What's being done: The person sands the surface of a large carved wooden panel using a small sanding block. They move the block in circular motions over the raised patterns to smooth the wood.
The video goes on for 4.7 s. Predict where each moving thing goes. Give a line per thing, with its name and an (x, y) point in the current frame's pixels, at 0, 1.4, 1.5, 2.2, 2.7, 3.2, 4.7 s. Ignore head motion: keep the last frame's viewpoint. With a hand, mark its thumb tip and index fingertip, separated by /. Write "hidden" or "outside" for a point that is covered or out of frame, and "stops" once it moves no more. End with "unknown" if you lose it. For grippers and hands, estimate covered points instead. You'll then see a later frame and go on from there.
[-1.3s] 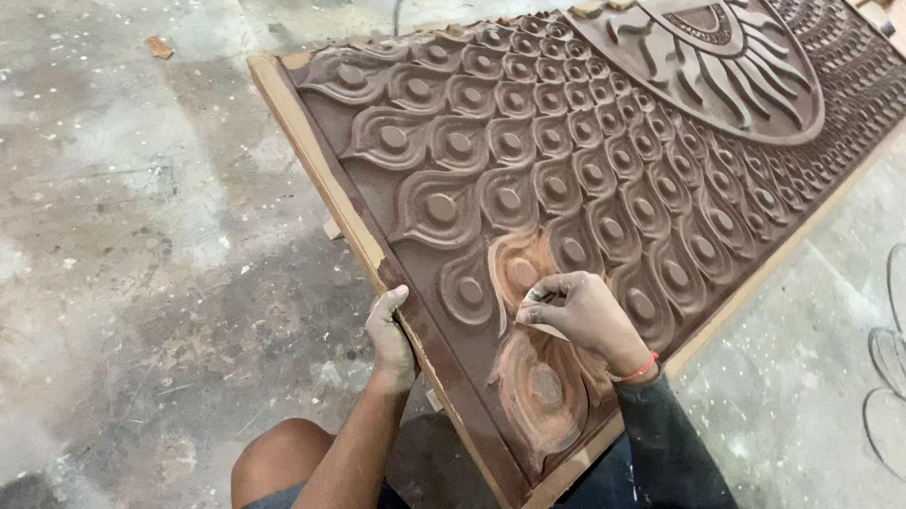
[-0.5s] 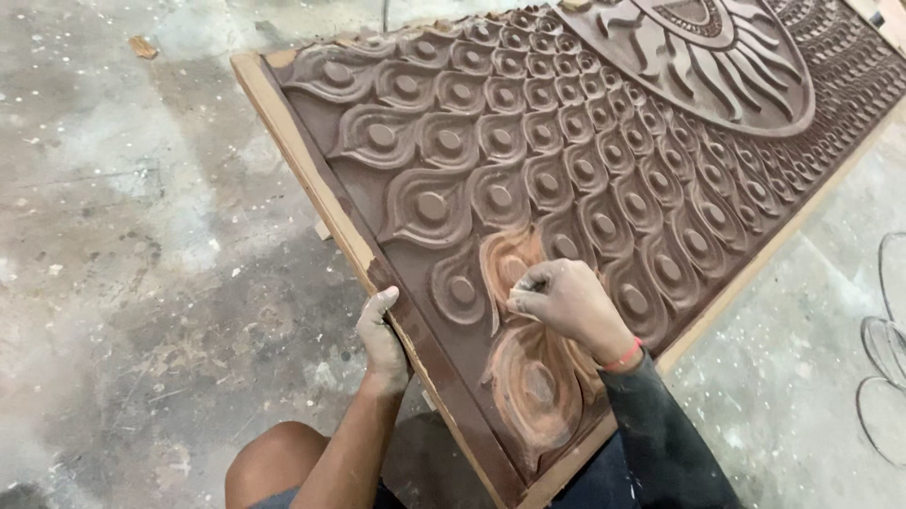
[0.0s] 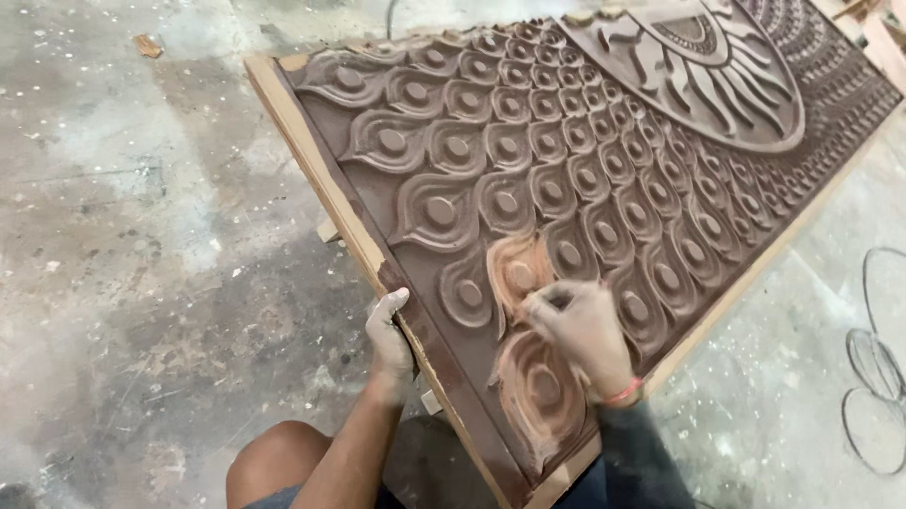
small folded sandpaper block: (529, 308) (496, 303) (498, 299) (506, 303) (506, 302) (494, 264) (498, 223)
right hand: (526, 297)/(533, 293) (516, 328)/(492, 319) (517, 328)/(492, 316) (523, 304)/(500, 312) (509, 316)/(494, 317) (515, 297)/(495, 295) (504, 239)/(492, 224)

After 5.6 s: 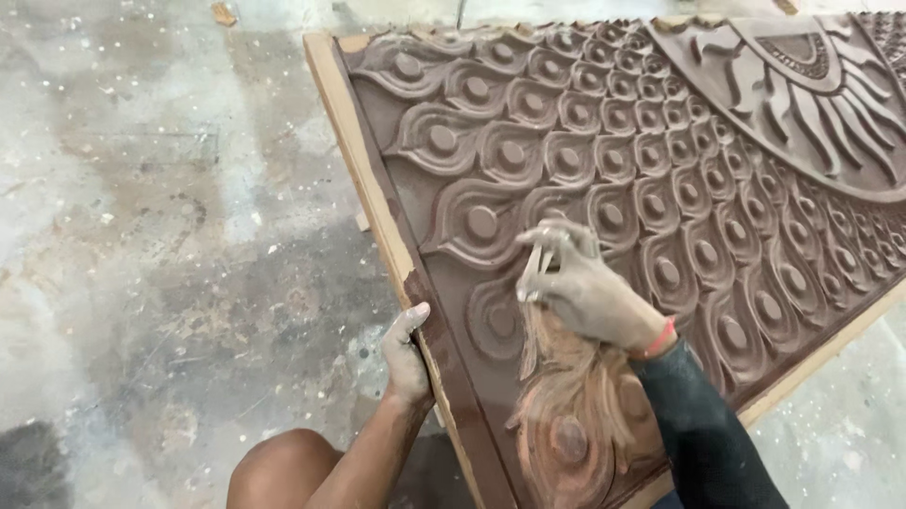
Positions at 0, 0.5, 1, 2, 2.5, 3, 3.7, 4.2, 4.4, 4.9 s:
small folded sandpaper block: (535, 269) (534, 265) (541, 294) (529, 346) (553, 351) (549, 359) (541, 375) (552, 356) (553, 361) (598, 352)
right hand: (544, 299)/(530, 291) (551, 307)/(528, 304) (558, 322)/(534, 312) (557, 367)/(521, 365) (562, 367)/(544, 354) (543, 371)/(542, 354) (553, 380)/(535, 367) (553, 365)/(545, 355) (563, 369)/(554, 358) (582, 349)/(579, 334)

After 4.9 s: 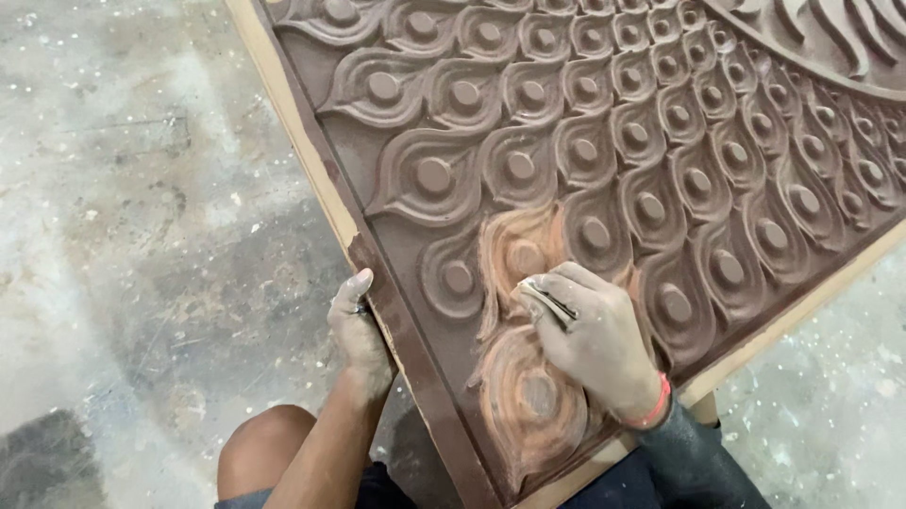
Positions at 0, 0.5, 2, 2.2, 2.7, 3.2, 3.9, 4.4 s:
small folded sandpaper block: (546, 303) (505, 346) (483, 336) (508, 335) (499, 336) (492, 361) (433, 326) (404, 312)
right hand: (529, 300)/(526, 285) (490, 339)/(498, 324) (489, 344)/(506, 312) (494, 325)/(510, 298) (494, 346)/(504, 322) (485, 354)/(490, 330) (429, 337)/(426, 325) (400, 308)/(408, 314)

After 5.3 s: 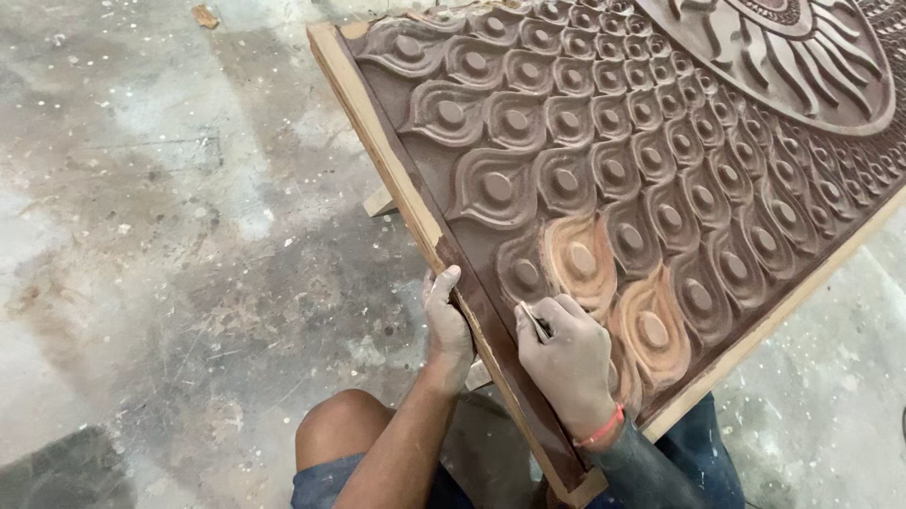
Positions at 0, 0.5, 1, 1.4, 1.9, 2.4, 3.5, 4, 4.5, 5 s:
small folded sandpaper block: (534, 321) (501, 286) (504, 272) (502, 280) (508, 240) (501, 244) (502, 242) (536, 195) (496, 245) (510, 229)
right hand: (512, 300)/(522, 306) (494, 278)/(508, 290) (489, 262)/(504, 275) (489, 258)/(503, 266) (531, 248)/(512, 237) (515, 258)/(495, 253) (524, 262)/(502, 262) (539, 218)/(521, 219) (522, 240)/(500, 230) (529, 240)/(500, 230)

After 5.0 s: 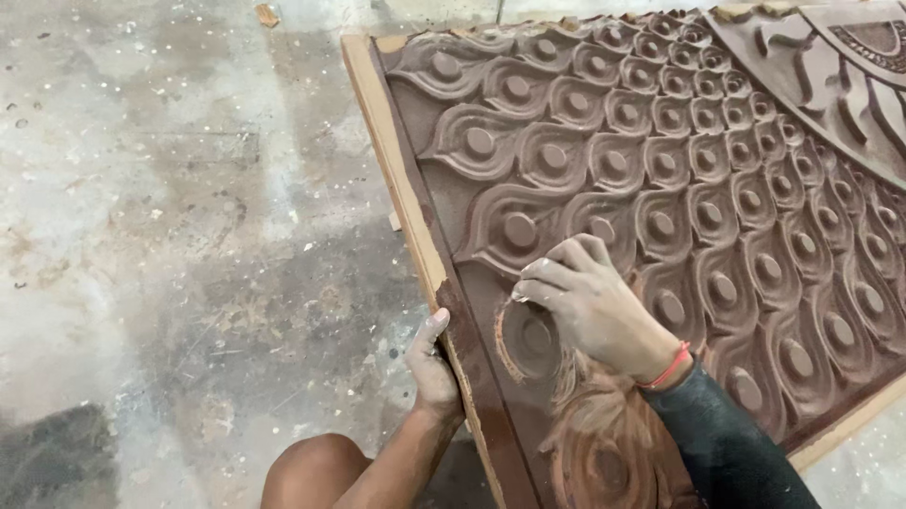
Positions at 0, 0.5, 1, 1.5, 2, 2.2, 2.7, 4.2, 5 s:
small folded sandpaper block: (521, 296) (510, 314) (530, 300) (488, 303) (445, 306) (427, 307) (546, 282) (567, 274) (508, 301)
left hand: (436, 314)/(464, 306) (435, 318)/(468, 307) (431, 319)/(457, 320) (167, 432)/(202, 413) (171, 445)/(213, 417) (329, 360)/(360, 346) (415, 315)/(449, 307) (427, 304)/(456, 303) (429, 302)/(461, 298)
right hand: (542, 313)/(509, 296) (536, 325)/(498, 323) (557, 314)/(529, 296) (398, 311)/(373, 294) (316, 382)/(289, 374) (441, 322)/(421, 311) (566, 287)/(550, 277) (579, 282)/(565, 273) (516, 310)/(505, 297)

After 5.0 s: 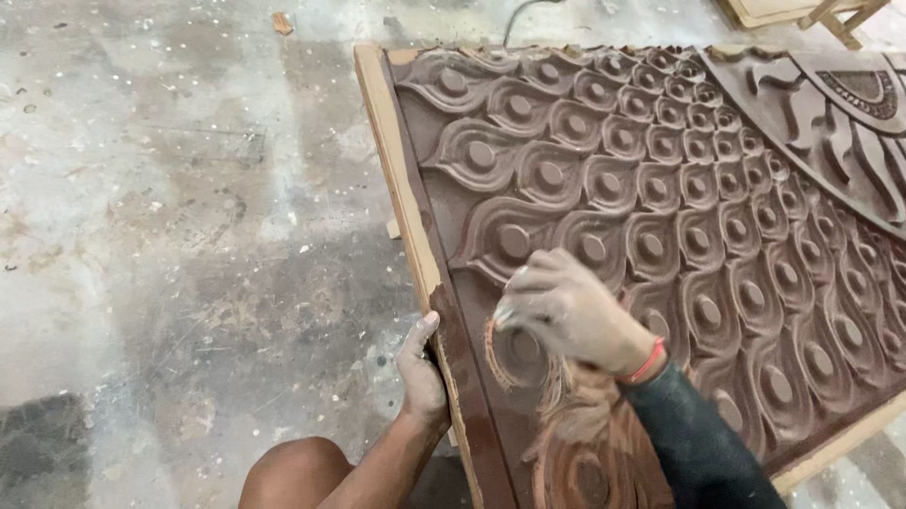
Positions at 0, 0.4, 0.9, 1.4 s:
small folded sandpaper block: (505, 318) (498, 338) (500, 344) (506, 323)
right hand: (513, 326)/(502, 314) (518, 337)/(496, 333) (525, 339)/(504, 336) (516, 341)/(505, 330)

